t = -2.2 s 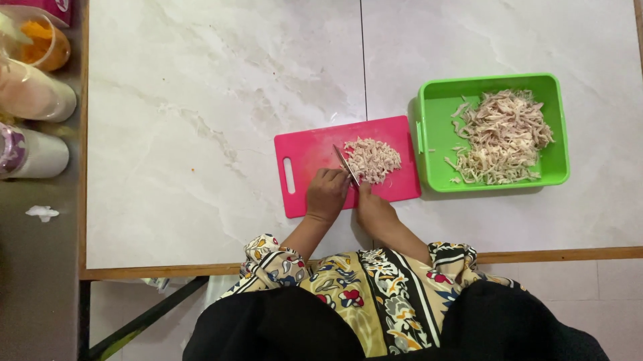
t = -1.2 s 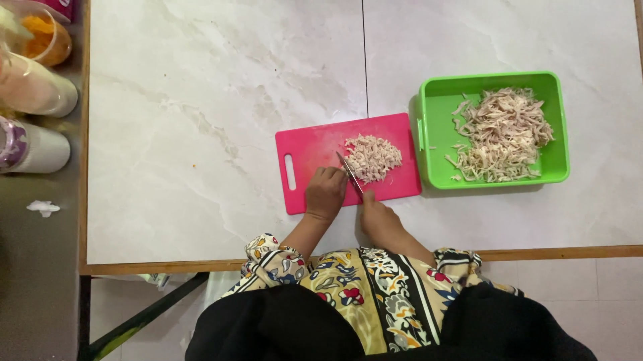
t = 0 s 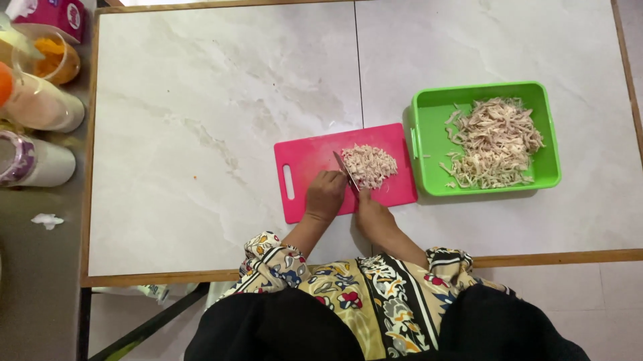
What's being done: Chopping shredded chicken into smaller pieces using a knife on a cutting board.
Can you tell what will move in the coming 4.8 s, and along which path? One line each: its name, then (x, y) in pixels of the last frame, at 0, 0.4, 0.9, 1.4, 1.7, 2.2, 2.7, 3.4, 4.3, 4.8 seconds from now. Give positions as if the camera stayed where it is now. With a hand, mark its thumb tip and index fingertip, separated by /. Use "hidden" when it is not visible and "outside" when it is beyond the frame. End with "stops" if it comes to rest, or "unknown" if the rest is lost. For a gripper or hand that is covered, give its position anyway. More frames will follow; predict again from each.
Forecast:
kitchen knife with white handle: (349, 174) (352, 181) (348, 185) (349, 181) (350, 185) (354, 181) (362, 182) hidden (570, 144) (573, 144)
left hand: (345, 178)/(344, 179) (343, 179)/(340, 172) (340, 178)/(337, 181) (341, 179)/(340, 178) (340, 179)/(338, 180) (343, 177)/(341, 178) (343, 179)/(343, 178) (496, 139)/(507, 121) (497, 133)/(515, 117) (507, 129)/(525, 88)
right hand: (362, 212)/(362, 202) (365, 215)/(365, 207) (363, 218)/(364, 207) (361, 216)/(362, 208) (364, 222)/(364, 210) (365, 217)/(367, 207) (373, 219)/(375, 209) (430, 214)/(422, 205) (566, 163)/(559, 162) (571, 163)/(563, 160)

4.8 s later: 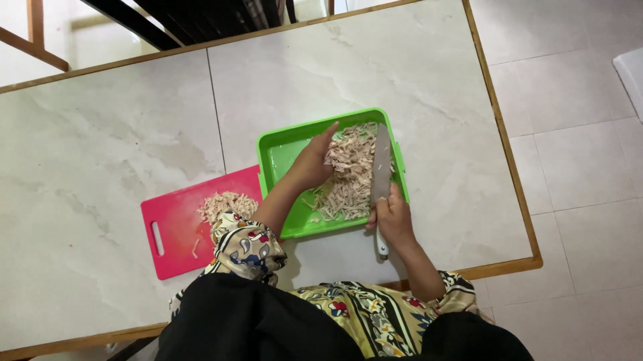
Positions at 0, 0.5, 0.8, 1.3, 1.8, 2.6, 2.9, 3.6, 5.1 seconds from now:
kitchen knife with white handle: (381, 179) (369, 173) (362, 169) (352, 178) (350, 189) (183, 239) (178, 260) (187, 232) (205, 229)
handful of shredded chicken: (340, 158) (326, 160) (314, 157) (301, 160) (247, 177) (165, 223) (185, 223) (173, 232) (176, 231)
left hand: (328, 168)/(337, 126) (339, 170)/(321, 155) (330, 167)/(324, 153) (318, 174)/(312, 158) (263, 186)/(253, 167) (170, 232)/(168, 223) (183, 236)/(177, 225) (178, 251)/(169, 224) (188, 250)/(170, 208)
right hand: (380, 200)/(374, 197) (343, 204)/(344, 190) (365, 195)/(366, 186) (354, 206)/(355, 196) (351, 215)/(349, 207) (192, 270)/(198, 257) (183, 279)/(188, 271) (200, 265)/(203, 256) (217, 263)/(221, 254)

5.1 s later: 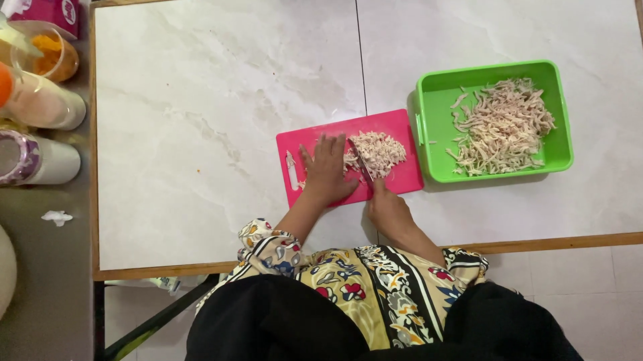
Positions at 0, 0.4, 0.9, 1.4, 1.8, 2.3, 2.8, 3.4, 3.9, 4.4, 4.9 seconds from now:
kitchen knife with white handle: (363, 165) (351, 164) (378, 162) (362, 162) (363, 164) (362, 166) (352, 165) (369, 165) (374, 163) (363, 163) (369, 163)
left hand: (352, 183)/(343, 137) (348, 191)/(326, 148) (356, 173)/(345, 155) (358, 171)/(348, 163) (347, 173)/(346, 150) (347, 172)/(343, 149) (356, 199)/(326, 148) (350, 171)/(342, 151) (357, 175)/(347, 153) (349, 167)/(347, 160) (348, 175)/(346, 159)
right hand: (375, 200)/(376, 193) (362, 201)/(360, 181) (384, 198)/(385, 177) (376, 198)/(373, 187) (376, 199)/(373, 184) (374, 202)/(372, 186) (362, 202)/(360, 181) (377, 202)/(377, 182) stops

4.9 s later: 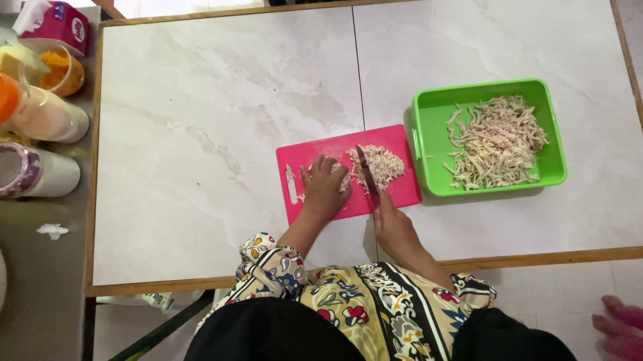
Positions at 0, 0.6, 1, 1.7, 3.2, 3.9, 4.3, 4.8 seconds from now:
kitchen knife with white handle: (368, 176) (357, 181) (355, 176) (349, 181) (347, 174) (348, 182) stops
right hand: (378, 214)/(377, 194) (369, 218)/(370, 208) (368, 214)/(368, 204) (361, 221)/(363, 209) (356, 213)/(358, 200) (359, 221)/(362, 208) (356, 210)/(357, 200) (355, 215)/(358, 204)

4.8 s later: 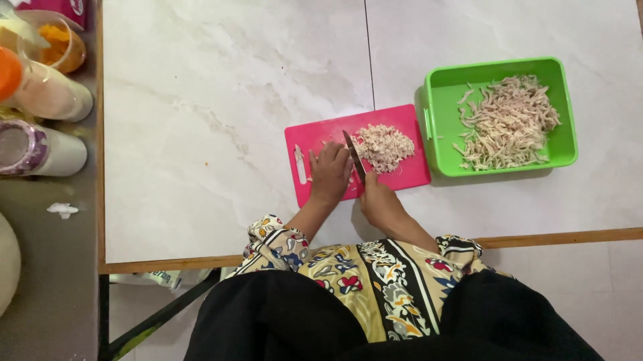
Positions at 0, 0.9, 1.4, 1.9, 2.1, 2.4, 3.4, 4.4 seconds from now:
left hand: (351, 162)/(347, 155) (355, 168)/(343, 140) (353, 174)/(341, 148) (351, 170)/(342, 151) (352, 171)/(343, 151) (350, 171)/(342, 153) (353, 172)/(341, 150) (355, 169)/(346, 149)

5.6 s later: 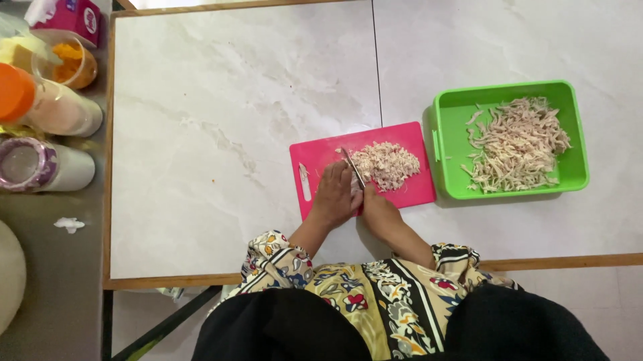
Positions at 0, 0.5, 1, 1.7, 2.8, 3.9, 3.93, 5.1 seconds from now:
right hand: (365, 208)/(366, 198) (368, 213)/(371, 201) (368, 213)/(370, 200) (368, 209)/(368, 193) (370, 214)/(372, 201) (366, 213)/(369, 194) (366, 214)/(369, 195) (374, 218)/(376, 206)

